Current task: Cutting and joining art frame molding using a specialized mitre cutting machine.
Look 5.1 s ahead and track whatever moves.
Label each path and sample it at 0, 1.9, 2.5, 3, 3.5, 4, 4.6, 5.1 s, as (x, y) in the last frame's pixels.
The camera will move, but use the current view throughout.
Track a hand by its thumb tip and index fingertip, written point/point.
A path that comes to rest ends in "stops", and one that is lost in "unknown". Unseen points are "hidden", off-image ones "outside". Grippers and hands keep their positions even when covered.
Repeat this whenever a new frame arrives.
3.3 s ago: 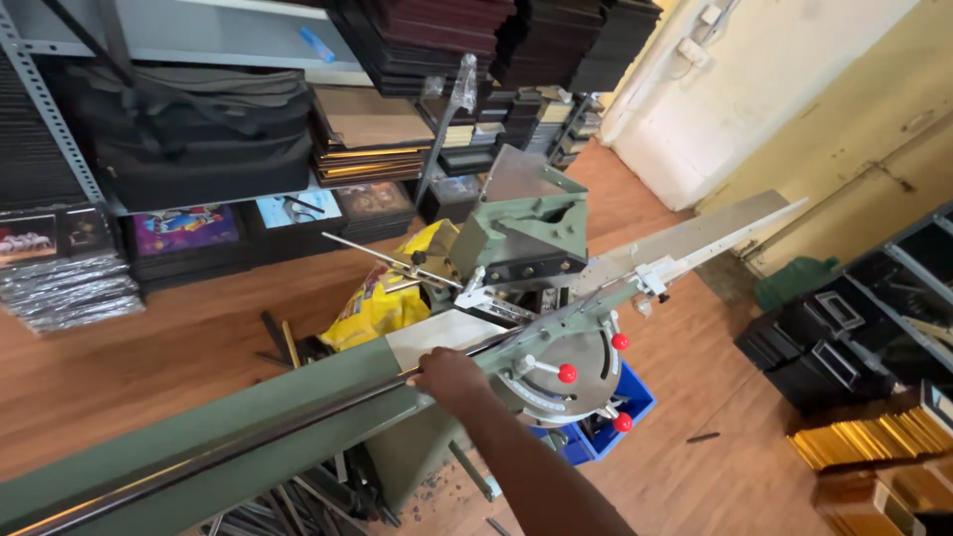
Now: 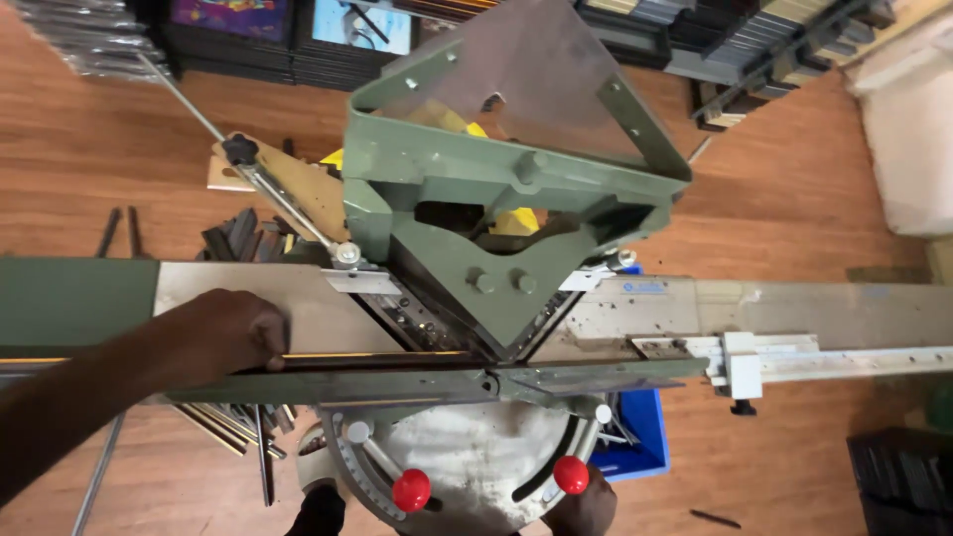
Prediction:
long black and gold molding strip: (298, 362) (295, 354) (295, 353) (295, 343) (123, 358) (221, 348) (351, 358) (357, 352)
lever with red ball knob: hidden (583, 491) (599, 463) (550, 503) hidden hidden outside outside
green V-shaped mitre cutter head: hidden (500, 234) (498, 243) (494, 223) (500, 211) stops
left hand: (276, 357)/(276, 360) (280, 357)/(282, 352) (279, 353)/(277, 352) (279, 354)/(277, 341) (372, 353)/(369, 340) (201, 359)/(212, 340) (339, 360)/(349, 350) (325, 350)/(339, 340)

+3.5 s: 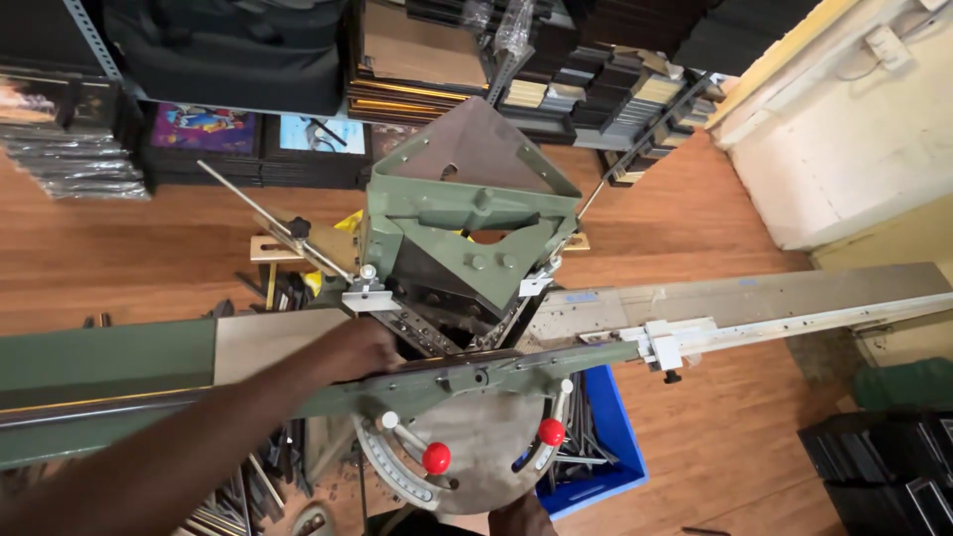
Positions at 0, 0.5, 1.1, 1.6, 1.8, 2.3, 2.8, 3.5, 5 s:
long black and gold molding strip: (186, 399) (273, 374) (375, 372) (376, 372) (381, 372) (373, 368) (362, 378) stops
lever with red ball knob: hidden hidden (533, 524) (534, 520) (538, 521) (540, 516) (562, 501) (564, 504) (585, 454)
green V-shaped mitre cutter head: (476, 241) (476, 241) (476, 241) (476, 241) (476, 241) (476, 241) (481, 247) (472, 257) (481, 260)
left hand: (387, 373)/(383, 364) (262, 380)/(263, 371) (368, 373)/(372, 367) (351, 372)/(360, 365) (360, 373)/(366, 368) (357, 369)/(359, 365) (341, 376)/(347, 377) stops

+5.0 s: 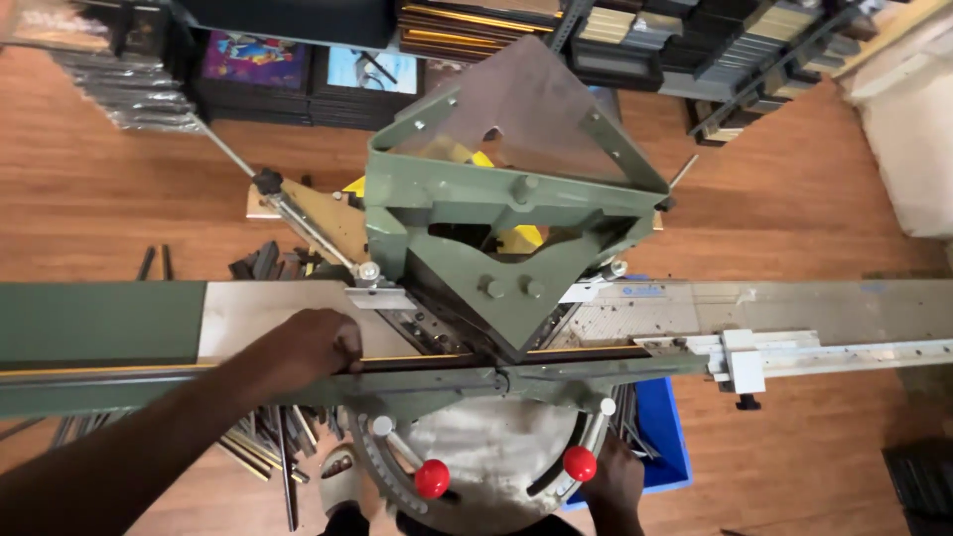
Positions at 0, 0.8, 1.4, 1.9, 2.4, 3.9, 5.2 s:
long black and gold molding strip: (366, 363) (363, 367) (359, 363) (368, 350) (355, 352) (377, 340) (335, 359)
short black and gold molding piece: hidden (576, 356) (576, 356) (576, 356) (563, 347) (662, 484) hidden
lever with red ball knob: (612, 473) (613, 468) (591, 492) hidden hidden (518, 529) (502, 532)
green V-shaped mitre cutter head: (509, 250) (517, 251) (493, 256) (484, 203) stops
left hand: (344, 361)/(352, 362) (341, 357)/(346, 356) (338, 361)/(344, 361) (348, 353)/(350, 350) (339, 352)/(342, 348) (444, 341)/(462, 332) (315, 361)/(315, 359)
right hand: (579, 450)/(592, 442) (576, 442)/(592, 437) (568, 459)/(580, 467) (565, 508)/(574, 507) (616, 350)/(607, 339) (659, 520)/(709, 521) (494, 494)/(521, 472)

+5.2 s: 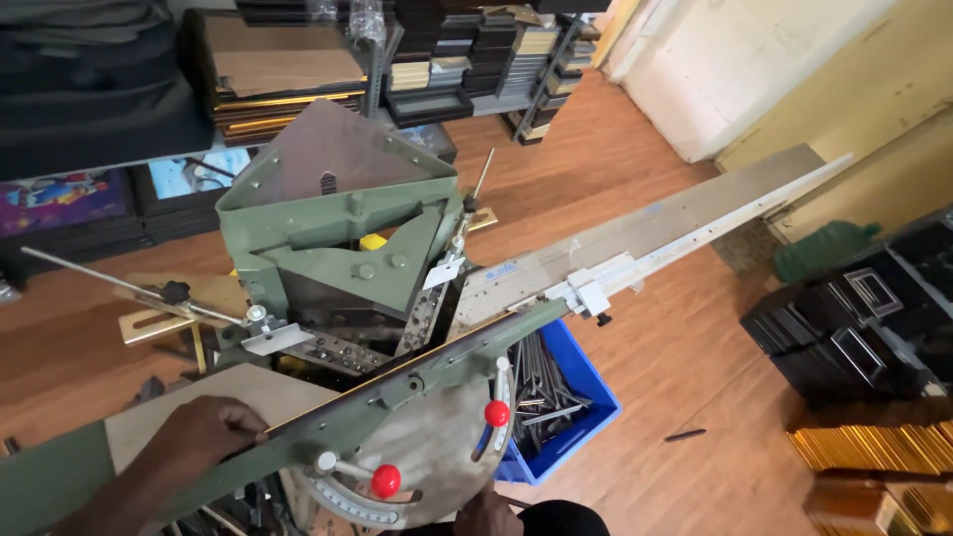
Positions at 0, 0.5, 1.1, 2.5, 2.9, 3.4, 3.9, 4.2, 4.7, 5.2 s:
long black and gold molding strip: (277, 429) (267, 444) (265, 443) (269, 441) (268, 437) (272, 437) (268, 441) (276, 430) (221, 456) (274, 444)
short black and gold molding piece: hidden hidden hidden (511, 508) (521, 496) (525, 492) (539, 514) hidden hidden hidden
short black and gold molding piece: hidden hidden hidden hidden (463, 334) (463, 334) (463, 334) (463, 334) (477, 338) (601, 424)
lever with red ball knob: (488, 518) (523, 486) (517, 492) (538, 444) (542, 440) (544, 420) (506, 506) (510, 520) stops
green V-shaped mitre cutter head: (357, 249) (363, 268) (357, 273) (370, 289) (378, 273) (376, 286) (354, 261) (355, 250) stops
left hand: (258, 438)/(257, 437) (251, 449)/(249, 450) (246, 448)/(249, 447) (248, 446)/(251, 444) (246, 442)/(249, 446) (255, 440)/(253, 442) (248, 447)/(251, 443) (258, 438)/(261, 432) (201, 468)/(206, 459) (362, 401)/(365, 386)
right hand: (469, 490)/(483, 460) (490, 468)/(503, 464) (484, 471)/(501, 454) (512, 440)/(521, 434) (517, 434)/(526, 425) (512, 419)/(524, 414) (481, 475)/(494, 459) (538, 391)/(541, 366) (527, 327)/(518, 317) (576, 416)/(577, 430)

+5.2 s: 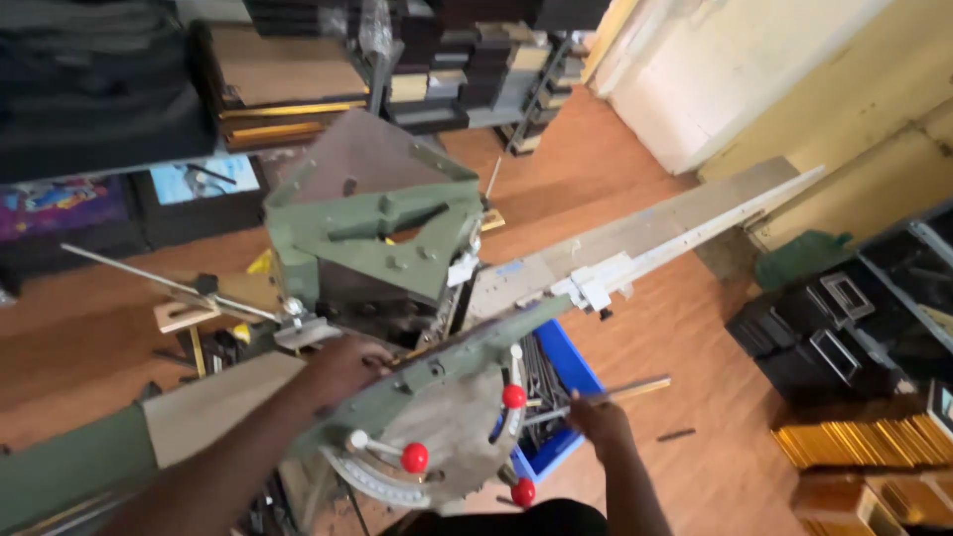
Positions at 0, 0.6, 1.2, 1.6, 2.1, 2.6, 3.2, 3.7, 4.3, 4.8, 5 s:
long black and gold molding strip: (305, 414) (315, 409) (323, 407) (316, 404) (316, 401) (318, 400) (317, 399) (314, 395) (308, 399) (221, 437) (216, 436)
lever with red ball knob: (523, 491) (519, 482) (535, 456) (539, 420) (533, 439) (539, 401) (541, 388) (537, 385) (505, 495) stops
green V-shaped mitre cutter head: (387, 238) (387, 238) (393, 251) (392, 256) (388, 258) (393, 261) (399, 257) (389, 262) (382, 228) stops
left hand: (386, 375)/(387, 363) (290, 417)/(290, 415) (307, 410)/(310, 413) (294, 399)/(296, 405) (292, 404)/(294, 401) (299, 399)/(295, 399) (294, 398)/(295, 401) (289, 396)/(291, 396) (297, 405)/(296, 403) (202, 448)/(197, 448) (202, 445)/(194, 440)
right hand: (575, 393)/(576, 406) (484, 483)/(495, 460) (501, 448)/(515, 438) (511, 417)/(518, 412) (504, 432)/(513, 417) (516, 402)/(520, 395) (519, 395)/(520, 386) (517, 395)/(521, 389) (504, 427)/(504, 412) (525, 315)/(504, 307) (522, 316)/(519, 308)

